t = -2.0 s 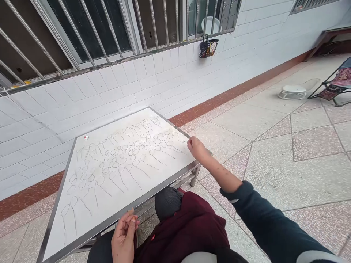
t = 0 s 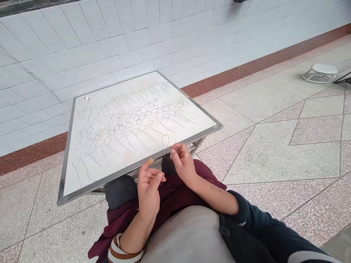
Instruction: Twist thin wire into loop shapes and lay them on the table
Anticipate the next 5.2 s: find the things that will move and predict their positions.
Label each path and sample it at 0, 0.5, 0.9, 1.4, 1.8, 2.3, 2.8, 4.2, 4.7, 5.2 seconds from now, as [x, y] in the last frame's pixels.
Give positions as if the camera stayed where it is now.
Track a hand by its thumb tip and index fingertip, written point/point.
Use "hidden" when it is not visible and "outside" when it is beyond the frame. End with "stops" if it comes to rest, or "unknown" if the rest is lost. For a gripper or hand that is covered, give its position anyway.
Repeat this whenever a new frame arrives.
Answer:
thin wire loop with stem: [166, 148] [157, 168] [158, 171] [161, 175] [159, 176] [164, 176] [164, 183] [150, 175] [157, 176] [157, 176]
left hand: [161, 172]/[153, 161] [151, 169]/[144, 161] [156, 171]/[149, 162] [158, 173]/[154, 163] [157, 174]/[152, 163] [159, 184]/[157, 168] [164, 187]/[163, 170] [146, 173]/[140, 160] [155, 174]/[150, 167] [154, 174]/[147, 165]
right hand: [172, 152]/[172, 151] [160, 169]/[160, 170] [158, 165]/[159, 168] [165, 166]/[160, 162] [166, 167]/[160, 164] [177, 171]/[167, 170] [174, 178]/[167, 181] [166, 175]/[164, 175] [162, 176]/[159, 176] [160, 178]/[157, 178]

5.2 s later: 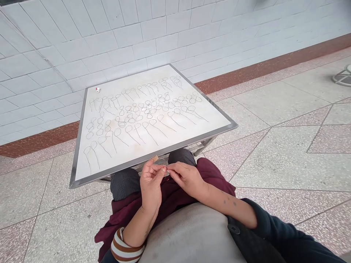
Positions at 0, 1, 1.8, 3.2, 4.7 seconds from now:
thin wire loop with stem: [166, 169] [167, 168] [168, 170] [147, 171] [204, 111]
left hand: [164, 167]/[157, 158] [168, 170]/[161, 157] [165, 168]/[160, 157] [141, 163]/[131, 155] [162, 166]/[160, 162]
right hand: [170, 171]/[166, 172] [168, 164]/[162, 163] [164, 159]/[160, 161] [158, 181]/[158, 188] [209, 114]/[209, 117]

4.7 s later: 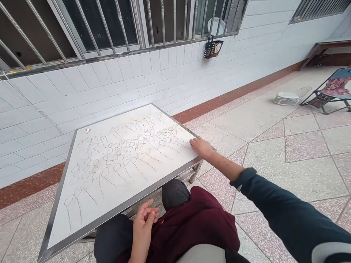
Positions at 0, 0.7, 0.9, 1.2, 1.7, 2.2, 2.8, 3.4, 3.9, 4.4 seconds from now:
thin wire loop with stem: hidden [180, 130] [178, 130] [180, 131] [164, 155] [147, 190] [143, 209] [152, 207] stops
left hand: [154, 208]/[152, 201] [154, 204]/[152, 200] [153, 204]/[151, 201] [152, 204]/[151, 201] [152, 182]/[145, 174] [146, 199]/[141, 188] [141, 208]/[138, 196] [152, 209]/[147, 194] [151, 209]/[146, 195] [150, 212]/[146, 196]
right hand: [191, 144]/[192, 146] [184, 131]/[183, 131] [180, 131]/[180, 129] [181, 131]/[181, 131] [173, 158]/[168, 158] [159, 207]/[150, 208] [152, 229]/[147, 234] [153, 201]/[156, 204] [152, 202]/[156, 205] [152, 205]/[154, 204]

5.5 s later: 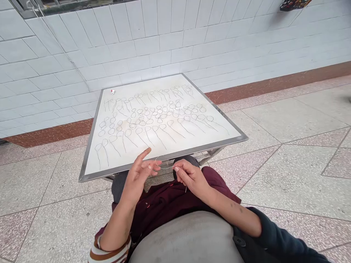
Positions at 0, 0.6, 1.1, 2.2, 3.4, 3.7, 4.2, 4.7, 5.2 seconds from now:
thin wire loop with stem: [170, 167] [168, 170] [163, 171] [161, 173] [158, 175] [163, 185] [161, 170] [163, 174] [160, 175]
left hand: [155, 165]/[152, 150] [167, 169]/[162, 158] [159, 167]/[150, 157] [160, 169]/[153, 158] [154, 171]/[148, 159] [156, 179]/[151, 159] [157, 172]/[146, 159] [159, 172]/[152, 162] [158, 172]/[151, 161]
right hand: [175, 169]/[173, 172] [170, 176]/[169, 181] [170, 180]/[169, 174] [165, 180]/[162, 182] [173, 184]/[163, 181] [170, 184]/[163, 189] [169, 175]/[165, 171] [167, 179]/[164, 174] [167, 182]/[161, 178]

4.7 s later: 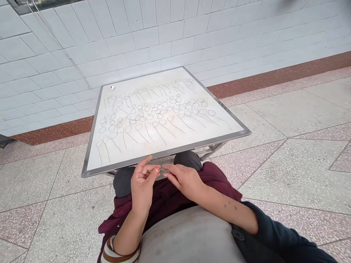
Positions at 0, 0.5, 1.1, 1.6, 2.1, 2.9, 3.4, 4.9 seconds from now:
thin wire loop with stem: [161, 169] [159, 171] [160, 171] [156, 171] [141, 167] [157, 172] [154, 172] [164, 180]
left hand: [158, 168]/[151, 158] [157, 168]/[149, 157] [158, 168]/[152, 157] [153, 168]/[145, 156] [139, 165]/[129, 154] [152, 167]/[146, 156] [151, 167]/[138, 156] [163, 171]/[151, 156]
right hand: [165, 175]/[163, 169] [166, 178]/[160, 174] [165, 176]/[161, 175] [167, 177]/[164, 179] [182, 175]/[181, 180] [162, 174]/[159, 176] [163, 177]/[162, 181] [162, 158]/[160, 162]

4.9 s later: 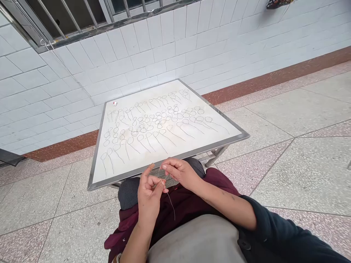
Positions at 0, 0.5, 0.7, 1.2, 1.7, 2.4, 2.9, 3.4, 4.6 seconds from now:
thin wire loop with stem: [166, 188] [167, 189] [169, 189] [170, 186] [155, 181] [154, 170] [164, 167] [215, 128] [207, 130]
left hand: [164, 179]/[153, 165] [166, 180]/[155, 165] [167, 179]/[157, 165] [167, 179]/[157, 166] [150, 174]/[140, 164] [152, 167]/[139, 157] [161, 161]/[149, 152] [173, 168]/[170, 163] [169, 176]/[166, 170]
right hand: [162, 166]/[161, 170] [164, 166]/[160, 169] [165, 167]/[161, 168] [165, 166]/[161, 166] [161, 186]/[161, 189] [173, 181]/[170, 183] [176, 174]/[174, 177] [221, 137]/[218, 137] [218, 138]/[214, 138]

